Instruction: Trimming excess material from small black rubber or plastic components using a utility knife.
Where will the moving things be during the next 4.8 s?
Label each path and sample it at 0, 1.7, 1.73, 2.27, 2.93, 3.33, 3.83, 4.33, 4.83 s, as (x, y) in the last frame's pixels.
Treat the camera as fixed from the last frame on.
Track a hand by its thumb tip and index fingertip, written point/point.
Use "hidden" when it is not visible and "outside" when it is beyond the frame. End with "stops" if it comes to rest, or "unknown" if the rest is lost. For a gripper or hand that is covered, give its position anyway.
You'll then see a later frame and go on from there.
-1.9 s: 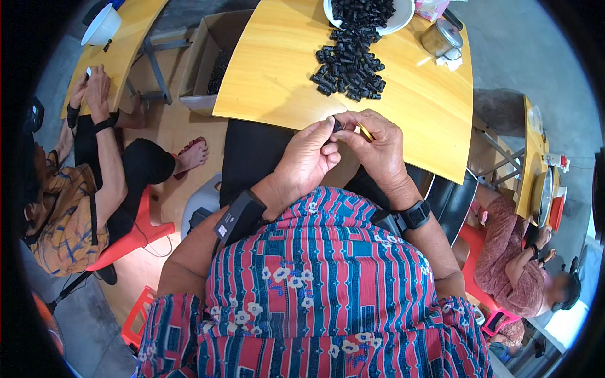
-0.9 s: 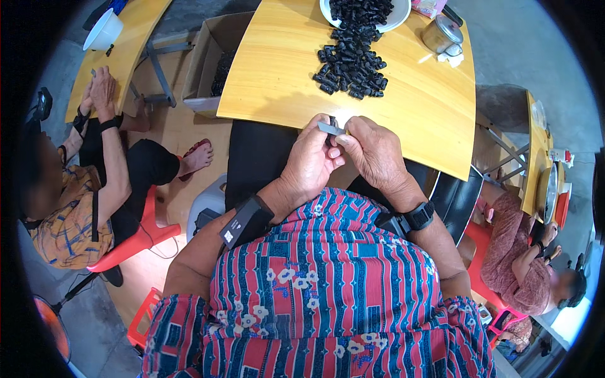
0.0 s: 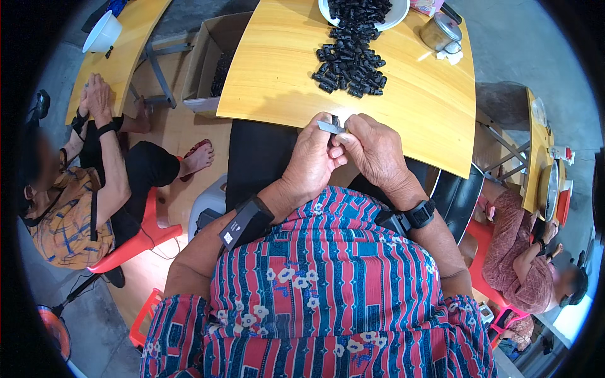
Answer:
yellow-handled utility knife: hidden (340, 132) (340, 132) (339, 131) (341, 131) (368, 133) (345, 144) (365, 131) (342, 133)
left hand: (327, 116)/(335, 127) (328, 117)/(336, 129) (328, 117)/(336, 129) (327, 119)/(335, 128) (328, 121)/(337, 129) (323, 117)/(337, 125) (314, 114)/(328, 120) (325, 115)/(336, 128) (324, 113)/(334, 126)

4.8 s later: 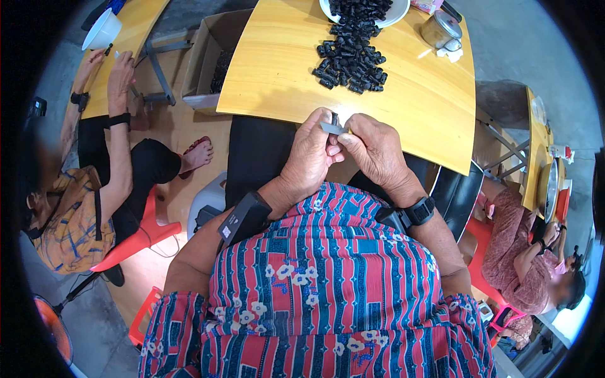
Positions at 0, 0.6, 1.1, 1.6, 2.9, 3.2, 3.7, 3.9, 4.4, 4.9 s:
yellow-handled utility knife: (342, 131) (341, 128) (340, 128) (340, 132) (348, 115) (372, 129) (354, 143) (355, 138) (368, 121) (370, 123)
small black rubber component: (335, 123) (336, 123) (337, 124) (336, 125) (336, 125) (335, 122) (331, 120) (334, 119) (340, 123) (353, 120)
right hand: (339, 137)/(352, 136) (337, 136)/(350, 135) (338, 134)/(346, 138) (338, 139)/(347, 140) (349, 126)/(350, 135) (353, 127)/(351, 118) (347, 146)/(338, 126) (347, 139)/(340, 120) (340, 135)/(341, 111) (352, 132)/(353, 106)

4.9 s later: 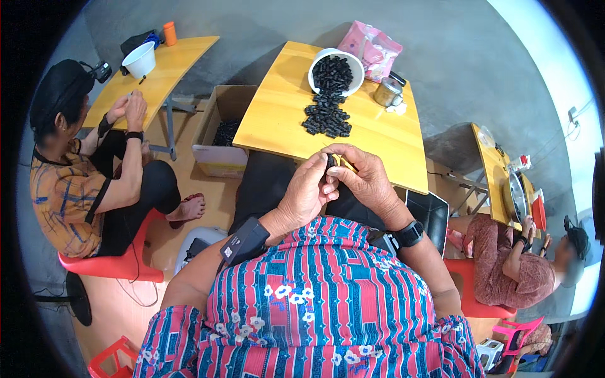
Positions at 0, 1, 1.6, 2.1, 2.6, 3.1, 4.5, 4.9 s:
yellow-handled utility knife: (344, 163) (341, 177) (342, 181) (336, 173) (333, 173) (335, 171) (338, 181) (337, 181)
small black rubber component: (331, 163) (318, 166) (323, 165) (327, 165) (325, 164) (325, 165) (320, 166) (317, 165)
left hand: (320, 151)/(338, 156) (308, 160)/(328, 162) (313, 158)/(327, 166) (318, 158)/(324, 172) (317, 161)/(324, 171) (319, 162)/(326, 172) (311, 159)/(327, 162) (307, 160)/(323, 163)
right hand: (331, 171)/(330, 153) (334, 182)/(326, 162) (335, 188)/(337, 179) (332, 181)/(338, 172) (330, 180)/(335, 174) (331, 177)/(335, 172) (334, 186)/(327, 164) (333, 185)/(326, 166)

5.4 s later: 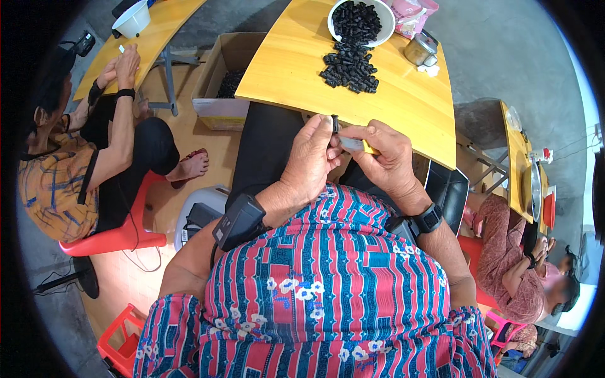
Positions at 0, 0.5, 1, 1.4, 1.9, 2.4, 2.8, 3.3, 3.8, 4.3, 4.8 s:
yellow-handled utility knife: (362, 146) (380, 132) (365, 132) (373, 118) (368, 114) (359, 115) (354, 116) (366, 117) (358, 123) (366, 121) (363, 121)
small black rubber component: (335, 125) (348, 129) (341, 143) (331, 158) (327, 167) (321, 167) hidden hidden hidden hidden hidden
small black rubber component: (355, 89) (355, 89) (355, 89) (355, 89) (360, 98) (356, 101) (352, 103) (361, 106) (358, 113) (357, 109) (354, 108)
left hand: (325, 118)/(341, 126) (339, 121)/(350, 129) (336, 127)/(351, 136) (330, 146)/(337, 148) (325, 152)/(331, 155) (321, 153)/(329, 155) (325, 147)/(334, 152) (328, 118)/(334, 121) (340, 122)/(339, 131) (338, 118)/(342, 132) (336, 117)/(338, 129)
right hand: (352, 150)/(348, 131) (355, 138)/(355, 116) (347, 133)/(340, 130) (359, 118)/(360, 113) (361, 116)/(364, 108) (350, 118)/(357, 111) (350, 117)/(354, 112) (355, 123)/(360, 114) (348, 130)/(351, 118) (353, 123)/(349, 113) (349, 123)/(346, 113)

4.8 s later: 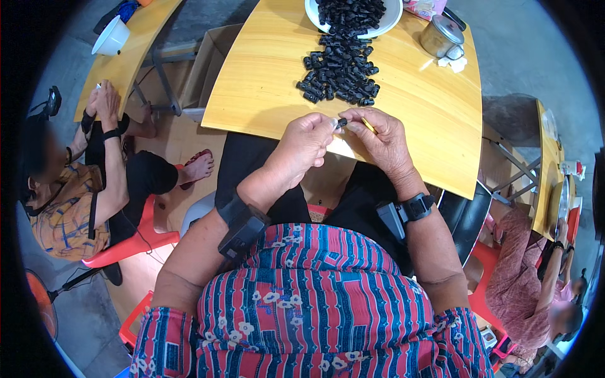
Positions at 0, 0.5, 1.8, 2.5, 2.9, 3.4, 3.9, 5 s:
yellow-handled utility knife: (366, 123) (366, 127) (371, 126) (368, 131) (367, 129) (368, 126) (362, 114) (346, 126)
left hand: (334, 120)/(337, 133) (334, 128)/(329, 128) (335, 128)/(335, 125) (339, 122)/(339, 122) (341, 123)/(344, 124) (344, 122)/(345, 132) (334, 108)/(340, 116) (336, 112)/(343, 117)
right hand: (350, 125)/(347, 113) (346, 133)/(345, 121) (344, 134)/(349, 117) (347, 135)/(352, 122) (345, 136)/(353, 122) (340, 139)/(348, 115) (364, 122)/(361, 125) (343, 130)/(353, 134)

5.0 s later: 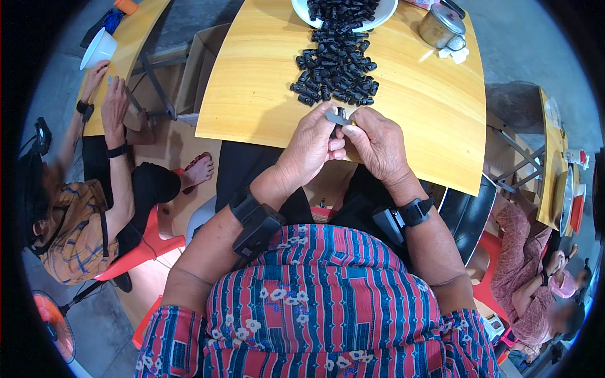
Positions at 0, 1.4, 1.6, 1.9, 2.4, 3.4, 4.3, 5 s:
yellow-handled utility knife: (346, 123) hidden hidden (342, 121) (341, 123) (342, 119) (343, 120) (367, 112)

